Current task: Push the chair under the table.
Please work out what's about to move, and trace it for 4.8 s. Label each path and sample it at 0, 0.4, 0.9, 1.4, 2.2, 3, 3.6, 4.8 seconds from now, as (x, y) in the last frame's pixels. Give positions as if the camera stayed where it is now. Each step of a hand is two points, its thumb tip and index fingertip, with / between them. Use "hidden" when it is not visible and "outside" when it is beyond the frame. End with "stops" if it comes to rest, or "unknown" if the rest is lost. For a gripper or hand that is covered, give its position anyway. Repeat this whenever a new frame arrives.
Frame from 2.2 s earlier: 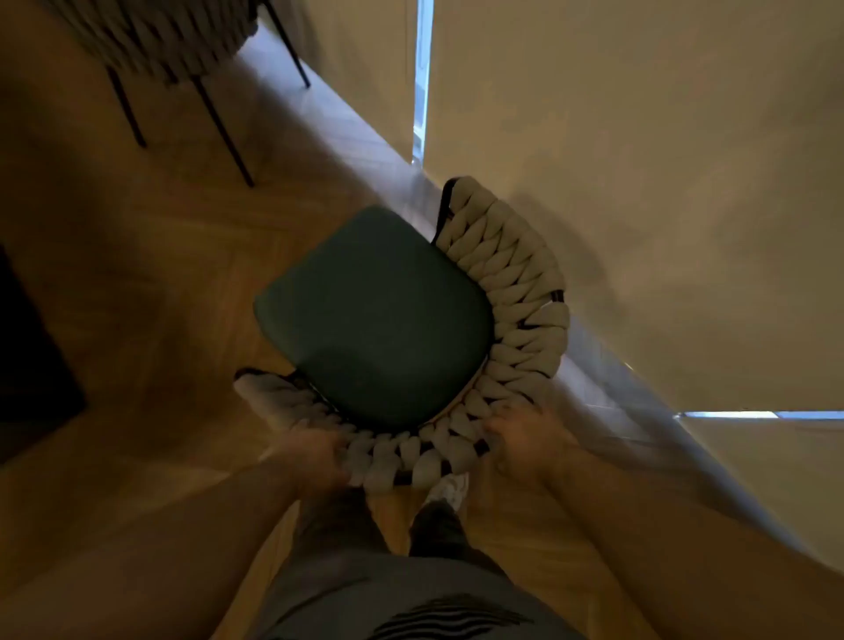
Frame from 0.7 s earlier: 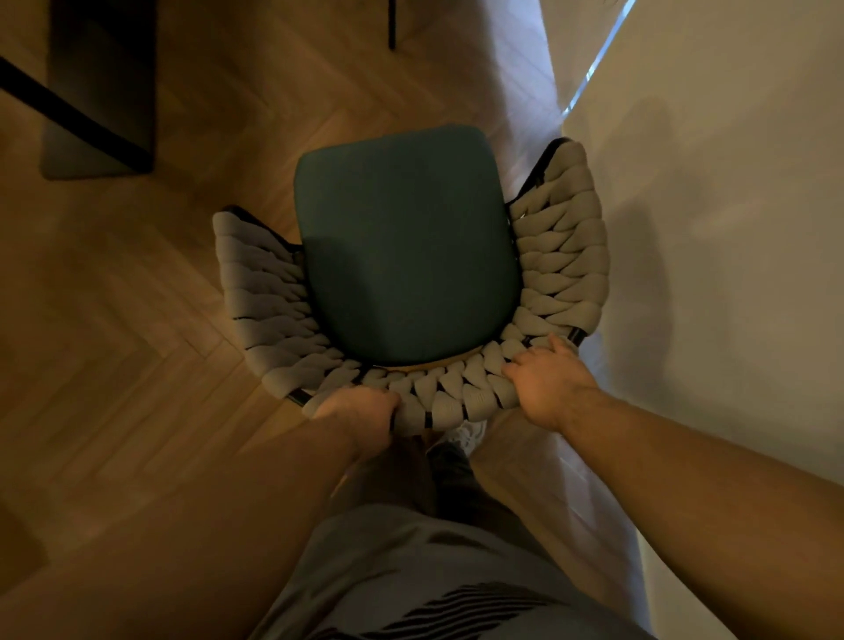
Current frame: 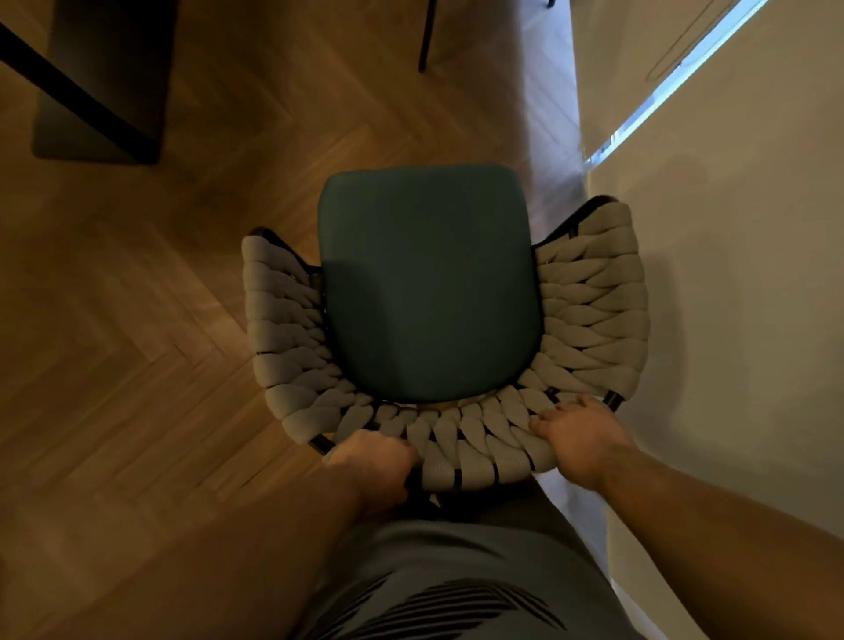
woven chair with teal seat: (438, 317) (446, 257) (450, 186) (434, 142) (392, 41) outside outside outside
left hand: (403, 485)/(409, 469) (391, 400)/(397, 399) (403, 320)/(411, 309) (383, 262)/(397, 259) (388, 176)/(399, 173) (354, 90)/(361, 83) (344, 39)/(348, 33) outside
right hand: (559, 444)/(534, 423) (540, 376)/(520, 364) (550, 292)/(536, 292) (558, 230)/(539, 228) (536, 76)/(506, 86) outside outside outside

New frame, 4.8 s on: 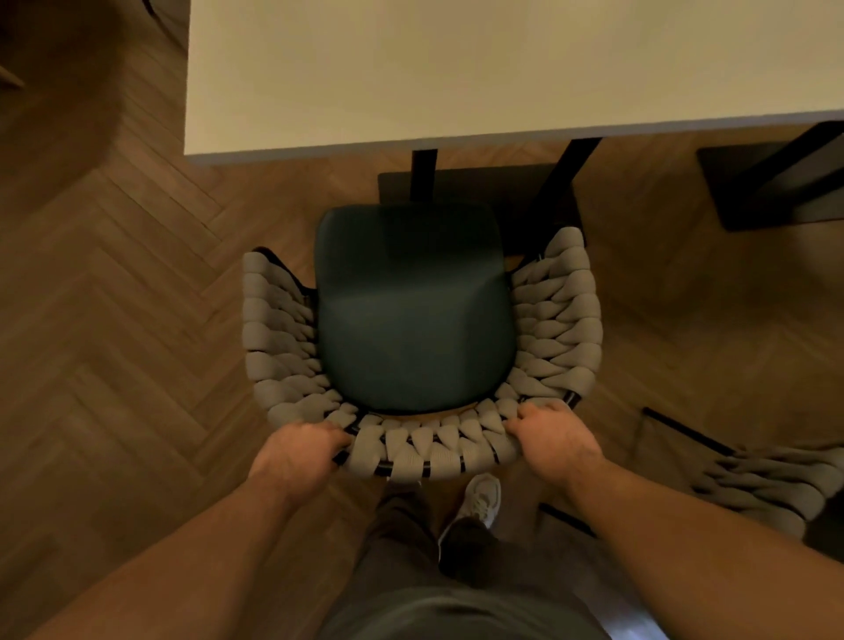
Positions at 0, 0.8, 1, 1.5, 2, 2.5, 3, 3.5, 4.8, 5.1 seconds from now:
woven chair with teal seat: (418, 337) (417, 326) (423, 323) (439, 319) (436, 294) (440, 280) (455, 284) (452, 282) (436, 234) (436, 233)
left hand: (337, 449)/(352, 438) (401, 482)/(401, 460) (424, 481)/(425, 457) (448, 481)/(452, 436) (455, 439)/(461, 400) (471, 407)/(476, 376) (417, 425)/(423, 401) (379, 405)/(389, 397) (351, 303)/(368, 298) (368, 312)/(379, 313)
right hand: (524, 433)/(505, 421) (557, 332)/(561, 317) (579, 308)/(590, 293) (571, 330)/(589, 309) (568, 275)/(581, 257) (586, 258)/(591, 246) (518, 364)/(510, 344) (532, 389)/(517, 373) (501, 315)/(492, 303) (521, 312)/(509, 304)

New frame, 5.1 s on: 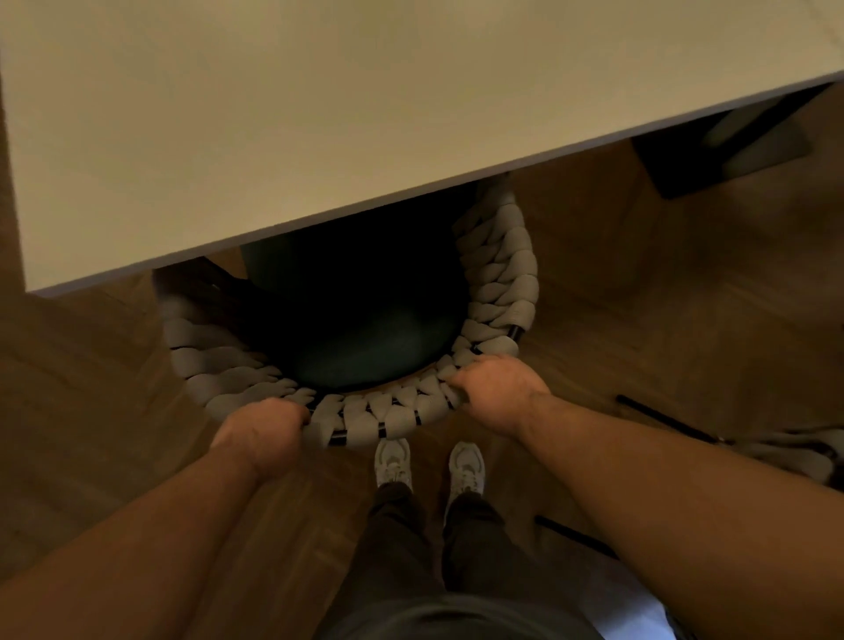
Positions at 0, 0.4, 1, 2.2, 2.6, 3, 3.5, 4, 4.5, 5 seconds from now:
woven chair with teal seat: (353, 323) (551, 303) stops
woven chair with grey seat: (798, 455) (798, 455) (798, 455) outside outside outside outside outside outside outside
left hand: (294, 430)/(310, 421) (395, 396)/(401, 382) (632, 400)/(630, 396) (841, 470)/outside (831, 483)/outside (827, 461)/(823, 478) (840, 448)/(834, 457) (835, 451)/(836, 452) (813, 439)/(809, 431) (806, 386)/(798, 370)
right hand: (465, 393)/(452, 381) (533, 407)/(525, 404) (790, 534)/(784, 530) (784, 608)/(789, 609) (772, 617)/(781, 610) (745, 580)/(750, 591) (759, 595)/(755, 586) (787, 626)/(784, 610) (838, 626)/(829, 605) outside

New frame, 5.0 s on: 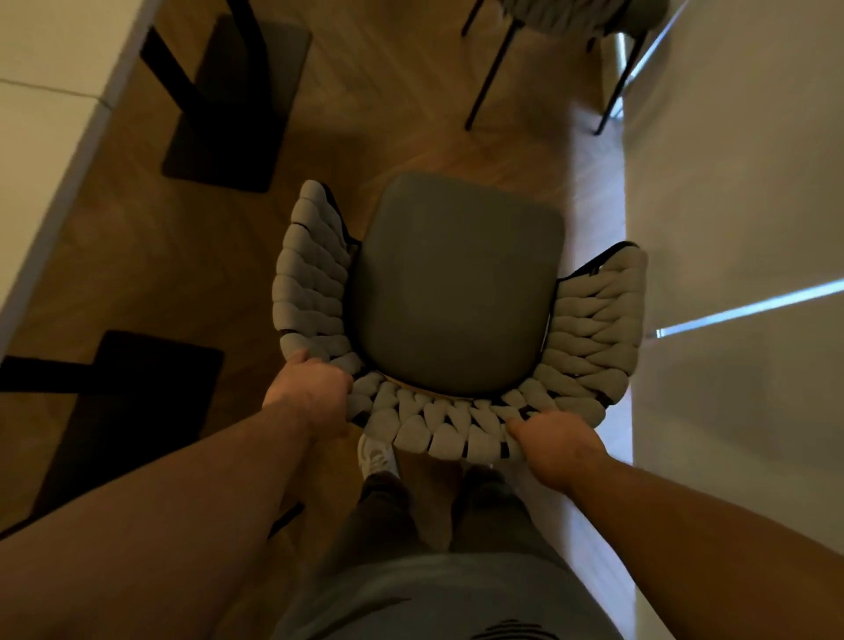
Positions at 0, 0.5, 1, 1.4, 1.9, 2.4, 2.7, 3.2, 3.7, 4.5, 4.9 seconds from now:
woven chair with grey seat: (452, 317) (406, 308) (335, 339) (298, 361) (318, 365) (297, 395) (268, 388) (263, 378) (263, 382) (219, 384) (216, 395)
left hand: (351, 419)/(348, 392) (358, 438)/(346, 428) (332, 493)/(318, 484) (313, 516)/(300, 510) (390, 501)/(372, 501) (392, 513)/(371, 516) (370, 490)/(354, 496) (340, 497)/(328, 494) (290, 532)/(282, 572) (193, 567)/(178, 583) (197, 589)/(164, 619)
right hand: (523, 443)/(509, 420) (524, 380)/(508, 375) (470, 355)/(452, 357) (436, 356)/(414, 357) (452, 319)/(428, 332) (421, 323)/(398, 336) (387, 310)/(369, 322) (387, 313)/(365, 323) (396, 394)/(365, 418) (350, 398)/(317, 403) (341, 421)/(314, 419)

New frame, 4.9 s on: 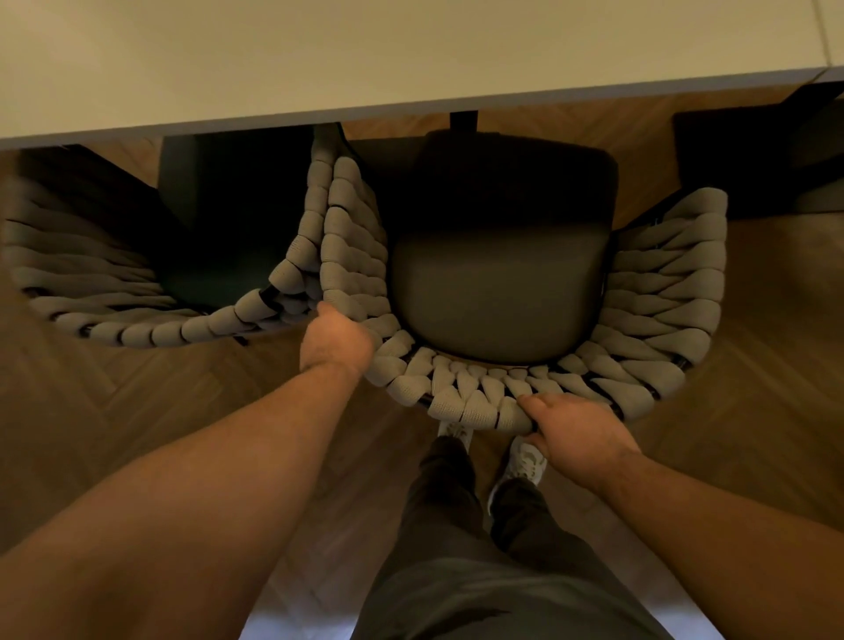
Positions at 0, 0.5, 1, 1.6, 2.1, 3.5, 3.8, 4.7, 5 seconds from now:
woven chair with grey seat: (508, 284) (502, 285) (496, 273) (490, 247) (486, 254) (552, 242) stops
left hand: (356, 332)/(330, 310) (412, 405)/(430, 380) (415, 381)/(437, 359) (437, 317)/(457, 297) (430, 328)/(451, 300) (840, 227)/(799, 223) outside outside outside
right hand: (522, 426)/(514, 393) (558, 427)/(530, 393) (585, 396)/(556, 378) (608, 312)/(588, 309) (602, 315)/(577, 310) outside outside outside outside

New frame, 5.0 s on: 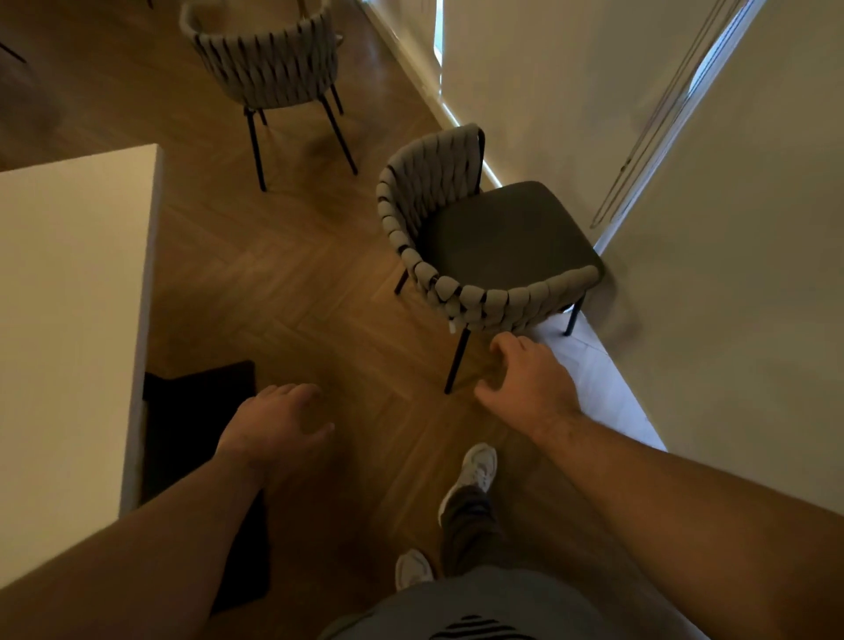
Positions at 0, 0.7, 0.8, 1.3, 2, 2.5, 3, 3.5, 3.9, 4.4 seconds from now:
woven chair with grey seat: (488, 240) (488, 240) (488, 240) (486, 253) (485, 265) (484, 264) (481, 276) (493, 328) (510, 388) (515, 457)
left hand: (335, 417)/(320, 382) (375, 260)/(372, 242) (374, 246)/(373, 229) (375, 208)/(393, 200) (379, 202)/(399, 205) (377, 195)/(396, 205) (372, 204)/(384, 212) (394, 233)/(405, 246) (439, 264)/(441, 276) (503, 307)/(509, 322)
right hand: (475, 379)/(489, 348) (463, 259)/(474, 241) (458, 256)/(471, 242) (424, 261)/(443, 261) (417, 280)/(447, 285) (418, 264)/(446, 276) (401, 274)/(432, 289) (392, 320)/(422, 345) (393, 356)/(413, 388) (405, 355)/(409, 399)

